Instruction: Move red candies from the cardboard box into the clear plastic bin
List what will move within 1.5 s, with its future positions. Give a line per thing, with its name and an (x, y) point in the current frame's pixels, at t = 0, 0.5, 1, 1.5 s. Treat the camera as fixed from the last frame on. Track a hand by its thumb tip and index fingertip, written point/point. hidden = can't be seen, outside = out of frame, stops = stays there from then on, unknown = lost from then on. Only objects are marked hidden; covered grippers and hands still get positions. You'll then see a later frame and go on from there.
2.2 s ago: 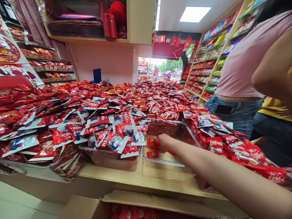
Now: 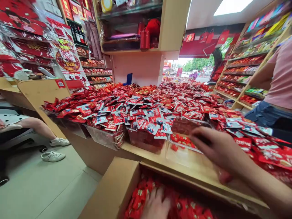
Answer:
left hand: (173, 218)/(172, 202) (164, 211)/(167, 192) (180, 201)/(177, 186) (181, 198)/(173, 198)
right hand: (189, 141)/(187, 142) (180, 210)/(170, 195) (180, 203)/(176, 190) (189, 197)/(185, 201)

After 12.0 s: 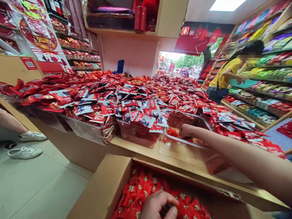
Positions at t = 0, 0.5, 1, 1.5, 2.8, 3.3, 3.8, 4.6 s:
red candy with gold print: hidden hidden hidden hidden (178, 201) (186, 128) hidden hidden
right hand: (174, 130)/(177, 132) (174, 134)/(173, 133) (168, 136)/(167, 136) (194, 211)/(188, 206) (184, 207)/(183, 216) (192, 131)/(193, 132) unknown

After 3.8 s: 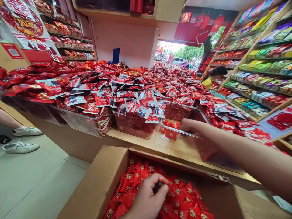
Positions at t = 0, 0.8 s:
left hand: (166, 184)/(168, 184) (155, 189)/(162, 179)

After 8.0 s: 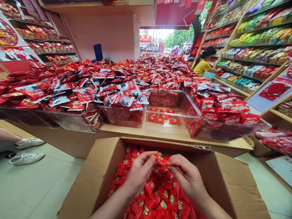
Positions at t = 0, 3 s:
right hand: (170, 168)/(167, 167) (153, 115)/(152, 116)

